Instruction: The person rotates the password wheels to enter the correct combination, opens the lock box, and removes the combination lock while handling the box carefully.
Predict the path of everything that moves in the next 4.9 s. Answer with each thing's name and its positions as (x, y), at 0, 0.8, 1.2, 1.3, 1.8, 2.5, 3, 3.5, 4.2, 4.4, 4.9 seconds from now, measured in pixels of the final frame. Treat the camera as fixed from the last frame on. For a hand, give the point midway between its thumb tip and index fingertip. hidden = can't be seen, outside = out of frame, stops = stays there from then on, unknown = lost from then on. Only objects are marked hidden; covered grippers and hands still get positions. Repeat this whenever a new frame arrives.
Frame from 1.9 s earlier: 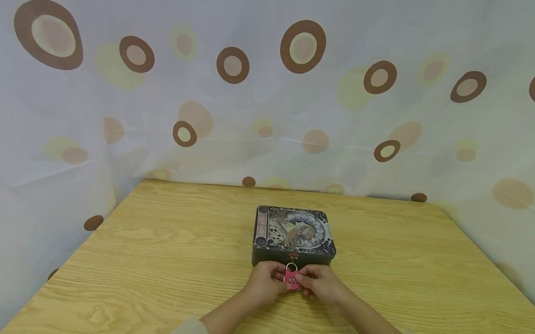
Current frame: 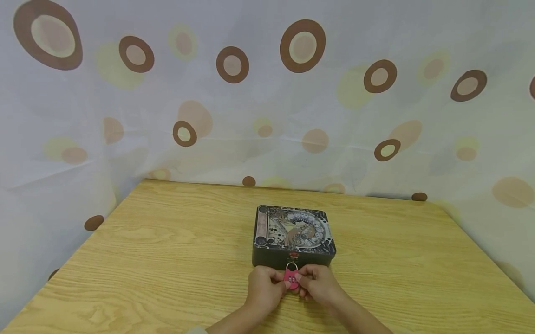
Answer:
pink combination padlock: (292, 279) (289, 279) (288, 277) (288, 277) (288, 277) (288, 277) (289, 276) (290, 275) (293, 276) (296, 277) (303, 280)
right hand: (299, 274) (297, 272) (296, 271) (296, 270) (297, 269) (298, 271) (301, 269) (303, 268) (307, 269) (309, 270) (314, 271)

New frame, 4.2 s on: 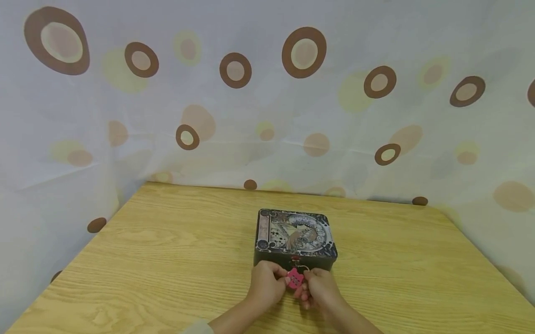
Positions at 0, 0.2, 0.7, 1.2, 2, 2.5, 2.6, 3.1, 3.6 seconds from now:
pink combination padlock: (294, 279) (297, 280) (305, 284) (313, 288) (330, 292) (344, 289) (346, 287) (357, 278) (359, 268)
left hand: (294, 273) (297, 275) (304, 280) (313, 284) (329, 290) (341, 288) (344, 286) (355, 278) (363, 277)
right hand: (308, 272) (310, 273) (315, 274) (321, 277) (336, 280) (353, 279) (356, 278) (367, 271) (367, 262)

